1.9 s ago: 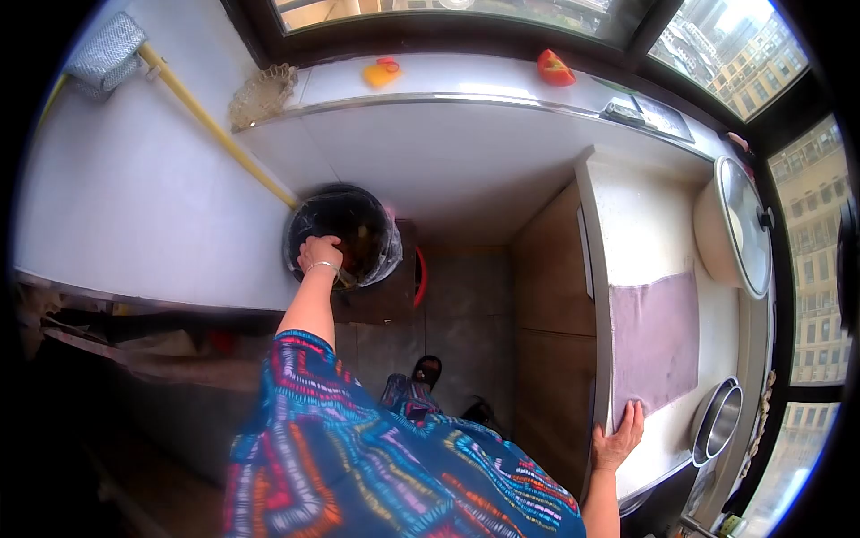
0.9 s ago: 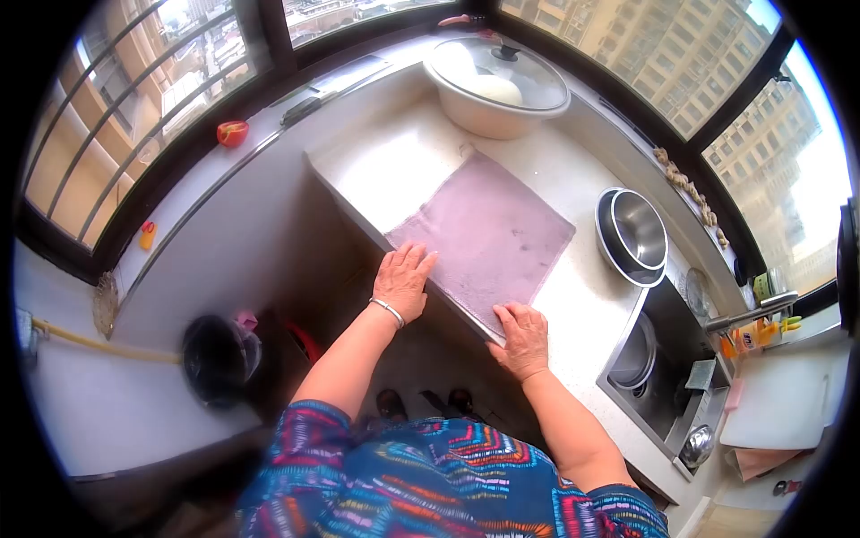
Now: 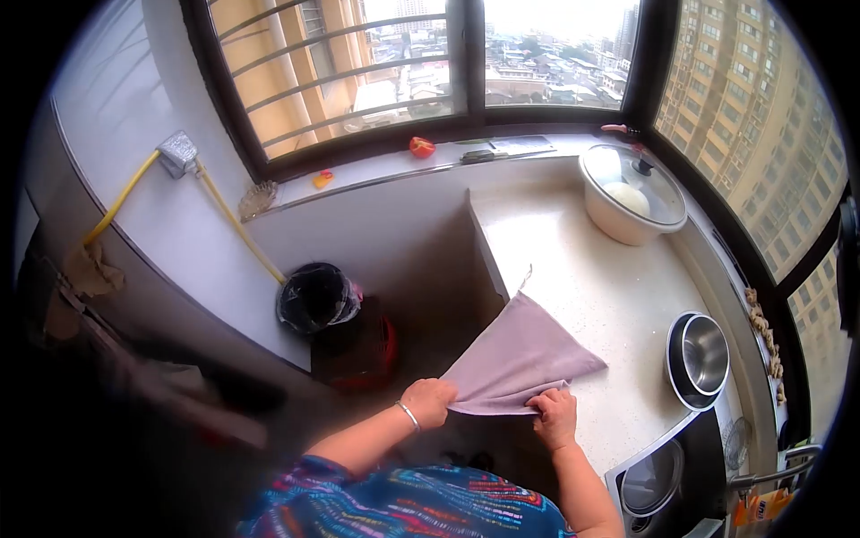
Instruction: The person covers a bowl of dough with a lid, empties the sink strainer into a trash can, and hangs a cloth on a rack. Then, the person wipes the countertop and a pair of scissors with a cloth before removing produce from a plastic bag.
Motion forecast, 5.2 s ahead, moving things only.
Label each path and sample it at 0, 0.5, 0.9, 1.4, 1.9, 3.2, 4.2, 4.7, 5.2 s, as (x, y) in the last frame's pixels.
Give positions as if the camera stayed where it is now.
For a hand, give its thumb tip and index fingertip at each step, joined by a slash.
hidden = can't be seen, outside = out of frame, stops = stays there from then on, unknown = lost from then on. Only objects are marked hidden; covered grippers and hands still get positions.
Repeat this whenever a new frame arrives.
pink cloth: (524, 360) (306, 388) (215, 340) (183, 309) (168, 245) (148, 229) (119, 227) (112, 222) (104, 225)
left hand: (440, 405)/(445, 403) (251, 367)/(249, 365) (198, 343)/(194, 339) (159, 272)/(148, 275) (106, 215)/(99, 215) (116, 186)/(113, 194) (44, 225)/(42, 223) unknown
right hand: (539, 415)/(535, 405) (335, 343)/(341, 347) (195, 367)/(191, 331) (158, 291)/(161, 293) (146, 204)/(145, 212) (133, 192)/(127, 199) (155, 190)/(150, 194) (142, 172)/(146, 163) (126, 172)/(131, 167)

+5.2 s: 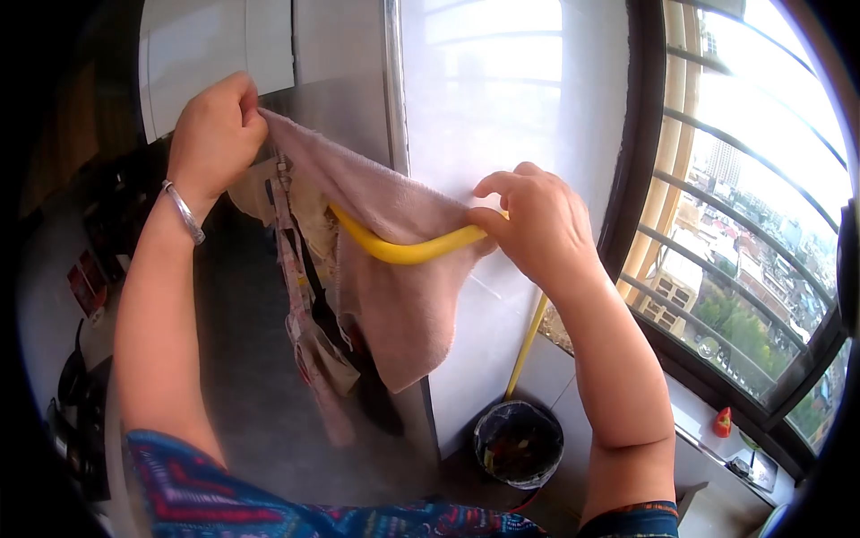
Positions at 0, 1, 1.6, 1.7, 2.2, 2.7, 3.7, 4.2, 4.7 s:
pink cloth: (396, 262) (417, 234) (423, 276) (430, 277) (445, 274) (429, 270) (437, 266) stops
left hand: (242, 114)/(238, 110) (285, 137)/(284, 130) (305, 198)/(311, 195) (332, 221)/(347, 208) (326, 217)/(335, 209) (320, 205)/(320, 209) (343, 265)/(331, 227) (263, 406)/(261, 389) (253, 492)/(252, 489)
right hand: (490, 204)/(501, 199) (538, 164)/(543, 161) (559, 206)/(559, 207) (548, 213)/(552, 215) (560, 207)/(555, 200) (534, 233)/(526, 221) (682, 438)/(689, 424) (651, 383)/(655, 358) (647, 372)/(647, 363)

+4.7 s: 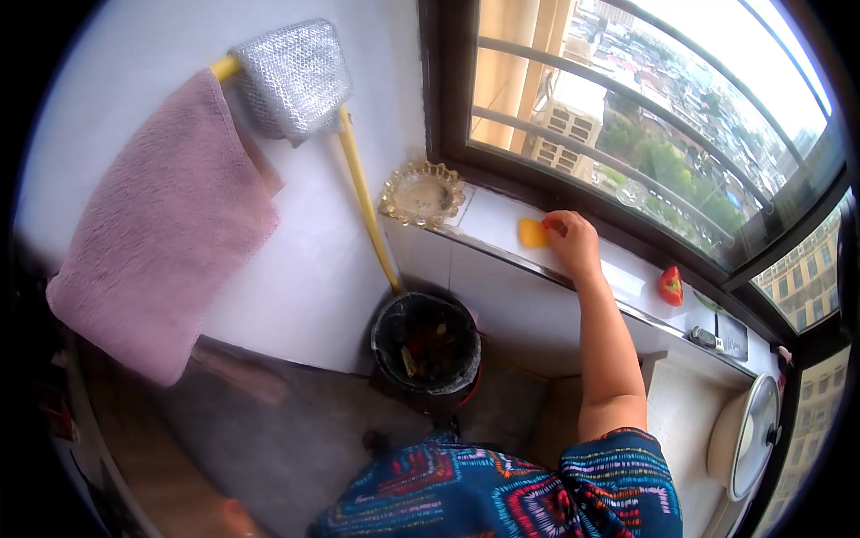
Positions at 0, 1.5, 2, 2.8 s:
yellow soap piece: (533, 233) (530, 226) (518, 238) (367, 377)
small red ring: (547, 225) (481, 198) stops
left hand: (234, 501)/(232, 499) (266, 506)/(265, 503) (277, 520)/(277, 520) outside/(268, 537)
right hand: (551, 233)/(547, 221) (533, 230)/(526, 212) (527, 231)/(518, 212) (366, 364)/(363, 349)

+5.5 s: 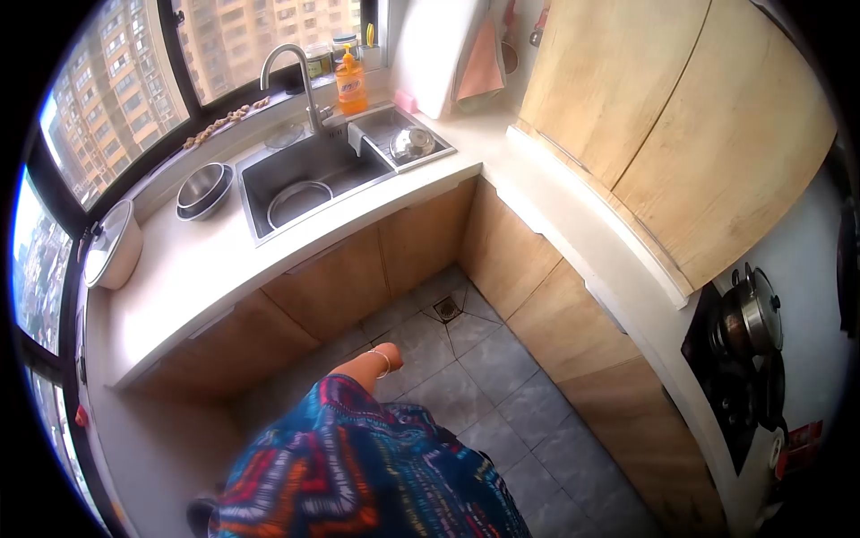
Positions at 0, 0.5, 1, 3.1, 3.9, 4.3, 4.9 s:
clear glass plate: (284, 136) (284, 136) (284, 136) hidden (260, 145) (266, 154) (317, 136)

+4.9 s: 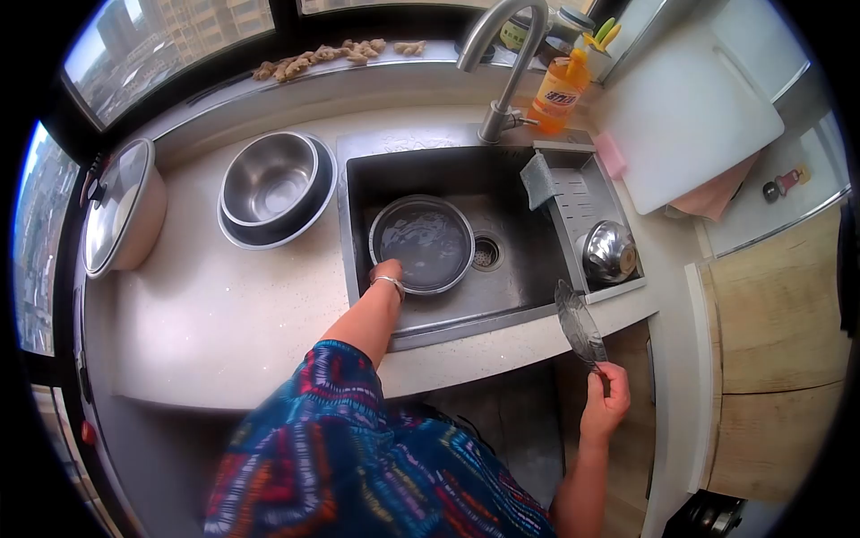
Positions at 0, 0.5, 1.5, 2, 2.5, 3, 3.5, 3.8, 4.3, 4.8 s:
clear glass plate: (580, 327) (626, 433) hidden hidden (637, 527) outside outside outside outside hidden
right hand: (593, 378)/(598, 371) (618, 473)/(619, 471) unknown

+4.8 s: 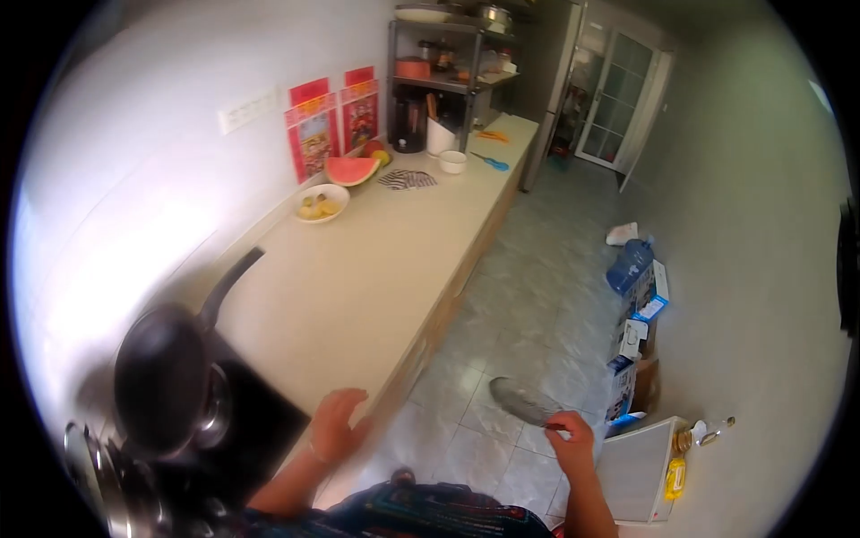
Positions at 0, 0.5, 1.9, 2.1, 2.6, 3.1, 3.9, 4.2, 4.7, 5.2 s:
clear glass plate: (525, 402) (603, 283) (514, 78) (498, 76) (494, 74) (494, 74) (494, 74) (494, 74) hidden hidden
red bead bracelet: hidden hidden (485, 74) (485, 74) (481, 77) (507, 107) (534, 136) hidden hidden hidden
striped cloth: (407, 179) (407, 179) (407, 179) (407, 179) (407, 179) (407, 179) (407, 179) (407, 179) (406, 180) (447, 206)
left hand: (368, 420)/(364, 400) (456, 291)/(453, 276) (470, 202)/(470, 211) (469, 199)/(472, 207) (464, 210)/(466, 216) (497, 159)/(496, 161) (540, 144)/(537, 146) (506, 148)/(499, 145) (420, 174)/(403, 172) (435, 241)/(420, 231)
right hand: (547, 433)/(550, 424) (618, 304)/(620, 297) (527, 85)/(527, 82) (508, 80)/(507, 77) (482, 79)/(481, 78) (506, 103)/(504, 105) (510, 122)/(498, 129) (509, 133)/(502, 135) (505, 156)/(501, 158) (449, 211)/(435, 199)

